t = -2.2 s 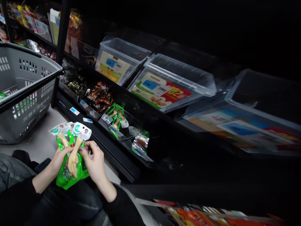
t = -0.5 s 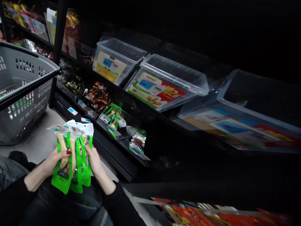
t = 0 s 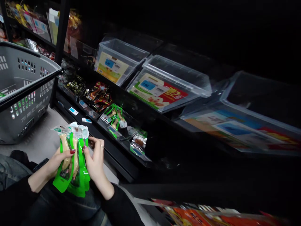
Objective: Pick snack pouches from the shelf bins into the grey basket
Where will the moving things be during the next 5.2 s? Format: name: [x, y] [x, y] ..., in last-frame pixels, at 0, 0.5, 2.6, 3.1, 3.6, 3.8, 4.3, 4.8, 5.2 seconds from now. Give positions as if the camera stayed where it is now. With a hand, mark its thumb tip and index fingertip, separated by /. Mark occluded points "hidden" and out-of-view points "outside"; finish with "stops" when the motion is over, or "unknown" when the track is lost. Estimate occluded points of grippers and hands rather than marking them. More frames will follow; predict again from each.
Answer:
bunch of green snack pouches: [73, 159] [73, 159] [75, 163] [73, 166] [74, 161] [70, 152] [70, 145] [70, 148] [78, 153]
left hand: [75, 151]/[76, 146] [82, 159]/[82, 146] [75, 147]/[78, 151] [75, 151]/[75, 151] [77, 149]/[77, 153] [78, 149]/[75, 152] [73, 147]/[78, 149] [74, 146]/[71, 132] [79, 151]/[63, 127]
right hand: [86, 145]/[86, 141] [73, 152]/[78, 148] [84, 145]/[79, 145] [88, 145]/[85, 144] [82, 152]/[85, 151] [65, 166]/[76, 146] [77, 161]/[77, 141] [100, 140]/[95, 137] [89, 143]/[84, 141]

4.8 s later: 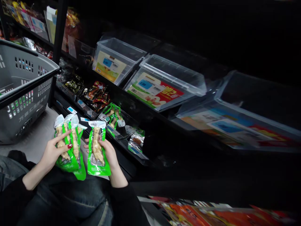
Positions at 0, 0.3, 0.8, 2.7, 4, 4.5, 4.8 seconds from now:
bunch of green snack pouches: [69, 148] [77, 152] [76, 153] [68, 160] [71, 167] [71, 164] [68, 159]
left hand: [72, 145]/[69, 131] [77, 150]/[62, 127] [75, 149]/[75, 138] [72, 147]/[71, 143] [72, 156]/[74, 149] [76, 152]/[75, 147] [73, 145]/[72, 144]
right hand: [98, 139]/[93, 136] [88, 142]/[83, 141] [77, 147]/[75, 144] [94, 141]/[94, 144] [91, 138]/[90, 139] [83, 145]/[84, 146] [70, 156]/[75, 150]

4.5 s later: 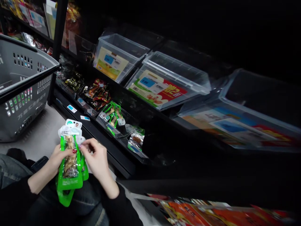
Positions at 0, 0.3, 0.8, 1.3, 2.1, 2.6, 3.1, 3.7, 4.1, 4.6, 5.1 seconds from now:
bunch of green snack pouches: [71, 162] [68, 158] [68, 160] [73, 154] [73, 155] [71, 150] [76, 153] [69, 158] [73, 160] [76, 161] [65, 148]
left hand: [76, 150]/[75, 145] [73, 143]/[72, 142] [64, 136]/[70, 139] [78, 155]/[77, 141] [77, 153]/[76, 144] [73, 149]/[71, 139] [73, 150]/[72, 139] [65, 158]/[76, 144] [66, 162]/[77, 146] [75, 162]/[79, 148] [73, 143]/[73, 139]
right hand: [83, 144]/[84, 144] [69, 154]/[74, 148] [71, 152]/[72, 149] [77, 144]/[81, 142] [96, 136]/[101, 134] [79, 146]/[78, 138] [85, 146]/[84, 144] [101, 136]/[100, 140] [90, 141]/[87, 144] [94, 139]/[90, 142] [97, 140]/[96, 144]

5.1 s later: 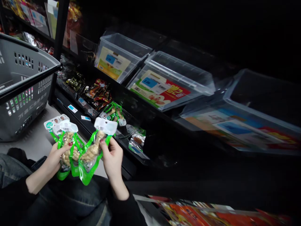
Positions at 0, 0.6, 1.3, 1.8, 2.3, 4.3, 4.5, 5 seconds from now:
bunch of green snack pouches: [66, 148] [68, 153] [72, 156] [76, 162] [77, 166] [70, 156] [70, 156] [73, 155]
left hand: [74, 144]/[74, 139] [74, 147]/[73, 142] [77, 155]/[80, 146] [73, 168]/[78, 153] [76, 170]/[81, 156] unknown
right hand: [98, 141]/[96, 145] [73, 152]/[81, 140] [101, 135]/[101, 134] [87, 142]/[87, 129] [90, 137]/[79, 139] [68, 154]/[76, 145] [67, 159]/[74, 154] [108, 134]/[113, 136]

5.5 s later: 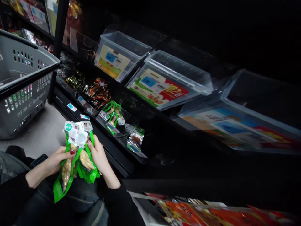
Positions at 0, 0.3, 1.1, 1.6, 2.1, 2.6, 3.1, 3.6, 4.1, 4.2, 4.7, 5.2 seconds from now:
bunch of green snack pouches: [75, 158] [74, 160] [74, 160] [73, 158] [75, 146] [76, 152] [75, 145] [76, 149] [73, 151] [71, 153] [69, 153] [63, 148]
left hand: [76, 152]/[76, 157] [75, 154]/[76, 157] [82, 155]/[80, 156] [72, 151]/[79, 142] [82, 165]/[83, 143] [82, 160]/[82, 157] [78, 153]/[81, 139] [74, 150]/[78, 138] [75, 150]/[77, 140] [72, 148]/[77, 146] [72, 146]/[73, 145] [71, 143]/[70, 141]
right hand: [87, 140]/[85, 139] [83, 141]/[77, 147] [94, 140]/[91, 138] [85, 147]/[83, 150] [102, 145]/[98, 143] [81, 151]/[86, 143] [104, 139]/[101, 138] [80, 145]/[82, 132] [79, 147]/[84, 133] [76, 149]/[81, 134] [76, 149]/[78, 142] [89, 144]/[85, 136]

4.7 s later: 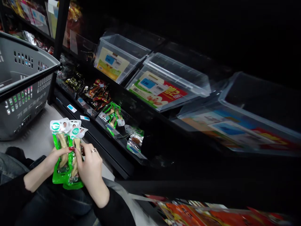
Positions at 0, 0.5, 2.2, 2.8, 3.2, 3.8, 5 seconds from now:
bunch of green snack pouches: [69, 154] [63, 149] [65, 134] [56, 142] [62, 142] [60, 146] hidden
green chicken foot pouch: hidden [90, 149] outside outside outside hidden hidden
green chicken foot pouch: hidden hidden hidden hidden hidden [95, 137] outside
left hand: [72, 148]/[73, 146] [70, 144]/[70, 142] [70, 136]/[69, 132] [65, 130]/[65, 129] [61, 131]/[62, 128] [64, 133]/[63, 133] unknown
right hand: [75, 150]/[78, 144] [88, 145]/[85, 137] [20, 59]/[15, 53] [58, 145]/[63, 135] [66, 137]/[70, 134] [96, 131]/[88, 136] [38, 68]/[34, 63]

